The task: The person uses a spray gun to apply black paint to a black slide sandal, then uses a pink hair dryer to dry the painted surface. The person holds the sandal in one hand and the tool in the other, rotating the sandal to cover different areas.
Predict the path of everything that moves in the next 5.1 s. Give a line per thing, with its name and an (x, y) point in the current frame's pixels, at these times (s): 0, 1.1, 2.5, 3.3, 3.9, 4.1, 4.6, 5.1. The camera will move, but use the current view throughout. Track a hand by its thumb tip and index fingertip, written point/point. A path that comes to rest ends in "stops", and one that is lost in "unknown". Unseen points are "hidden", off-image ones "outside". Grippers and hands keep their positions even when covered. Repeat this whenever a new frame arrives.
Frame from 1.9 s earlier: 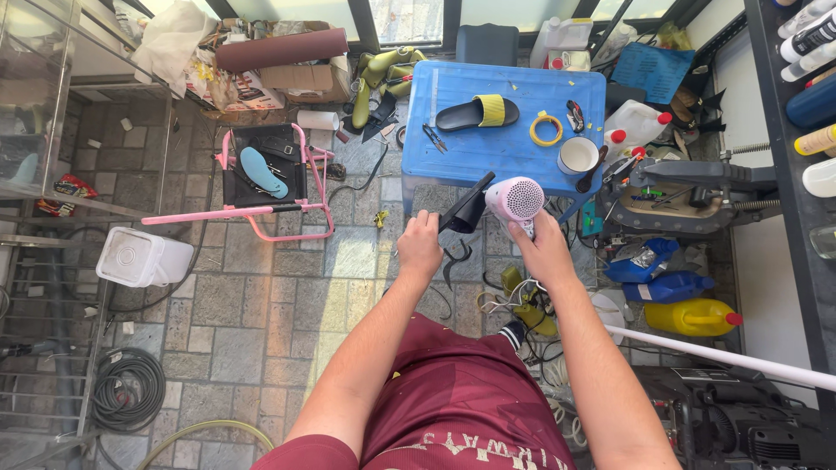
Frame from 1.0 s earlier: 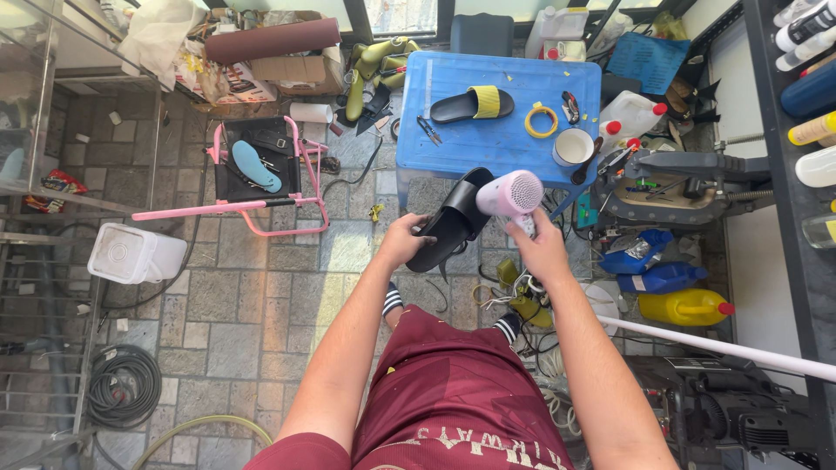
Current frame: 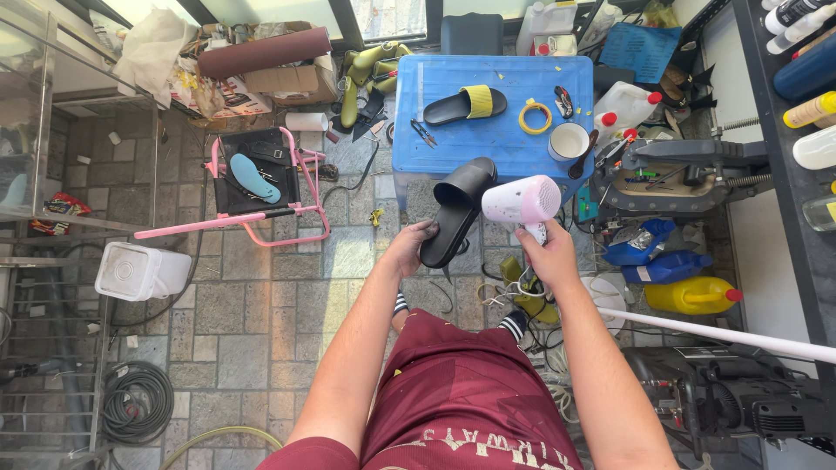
pink hair dryer: (522, 202) (493, 195) (530, 195) (541, 192) (524, 204) (544, 193) (511, 191) (503, 195)
left hand: (435, 227)/(442, 223) (454, 235)/(439, 226) (432, 248)/(429, 224) (437, 246)/(433, 225) (433, 239)/(439, 236) stops
right hand: (518, 232)/(526, 217) (493, 223)/(503, 212) (530, 216)/(526, 228) (532, 219)/(544, 214) (527, 231)/(525, 224) (536, 221)/(547, 207) (514, 225)/(519, 216) (510, 225)/(507, 218)

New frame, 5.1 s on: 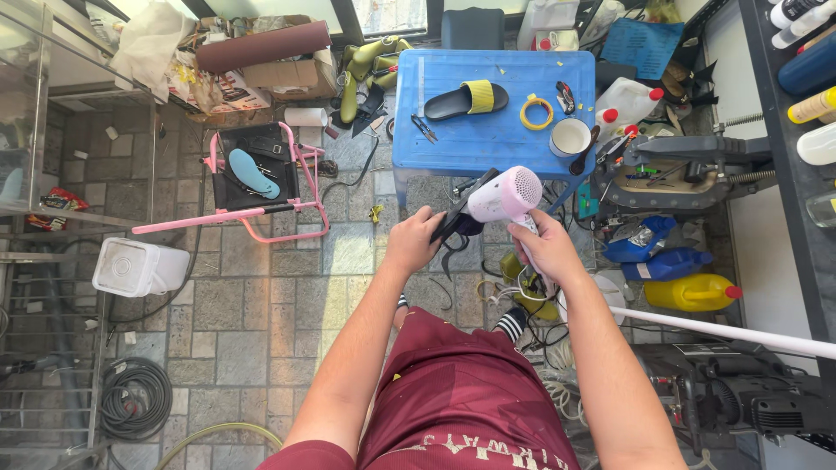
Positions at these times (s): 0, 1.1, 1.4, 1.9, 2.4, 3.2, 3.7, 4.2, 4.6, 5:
black slide sandal: (458, 213) (461, 223) (460, 230) (466, 210) (470, 205) (465, 204) (457, 207) (478, 250) (475, 235) (477, 239)
pink hair dryer: (506, 196) (522, 197) (487, 195) (548, 194) (539, 184) (579, 190) (598, 205) (591, 206) (603, 203) (606, 211)
left hand: (440, 239)/(444, 214) (453, 225)/(447, 223) (458, 228)/(450, 225) (447, 231)/(446, 217) (438, 236)/(440, 213) (444, 231)/(444, 213) (429, 232)/(442, 224) (438, 256)/(452, 245) (435, 247)/(449, 236) (437, 249)/(449, 234)
right hand: (512, 226)/(510, 219) (519, 227)/(527, 206) (491, 225)/(501, 215) (546, 224)/(546, 219) (540, 216)/(536, 213) (564, 221)/(587, 218) (583, 244)/(596, 229) (563, 228)/(556, 225) (572, 234)/(576, 227) (564, 238)/(570, 232)

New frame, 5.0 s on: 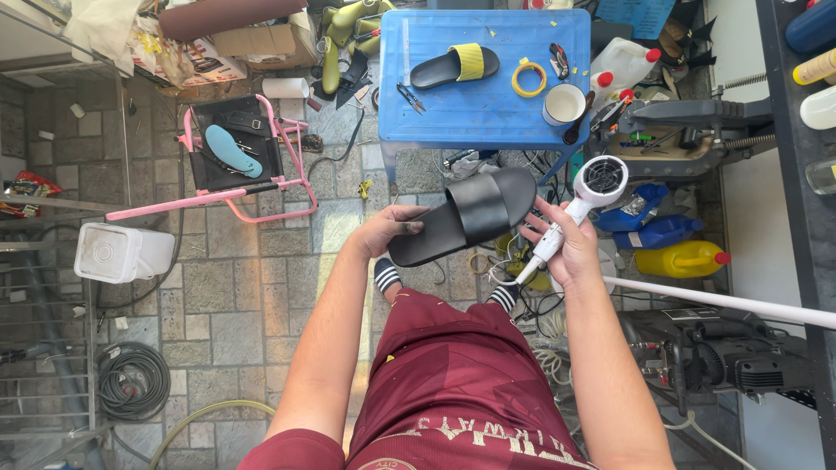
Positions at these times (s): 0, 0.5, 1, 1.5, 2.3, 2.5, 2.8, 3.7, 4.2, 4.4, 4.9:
black slide sandal: (464, 217) (486, 198) (484, 204) (493, 205) (484, 212) (484, 212) (487, 210) (486, 208) (501, 205) (496, 203) (491, 206)
pink hair dryer: (598, 184) (619, 199) (616, 215) (630, 216) (613, 218) (613, 218) (619, 217) (619, 216) (637, 206) (634, 205) (618, 193)
left hand: (422, 228)/(435, 211) (401, 199)/(414, 180) (448, 191)/(420, 182) (444, 186)/(415, 167) (440, 191)/(414, 171) (439, 191)/(413, 172) (441, 190)/(414, 170) (427, 187)/(414, 170) (396, 188)/(401, 198) (416, 193)/(414, 200) (438, 178)/(444, 179)
right hand: (554, 213)/(561, 207) (555, 221)/(575, 214) (539, 235)/(569, 225) (550, 238)/(581, 226) (534, 245)/(569, 225) (533, 246)/(569, 225) (537, 241)/(574, 223) (540, 239)/(576, 223) (553, 226)/(587, 219) (553, 224)/(585, 217) (547, 221)/(574, 213)

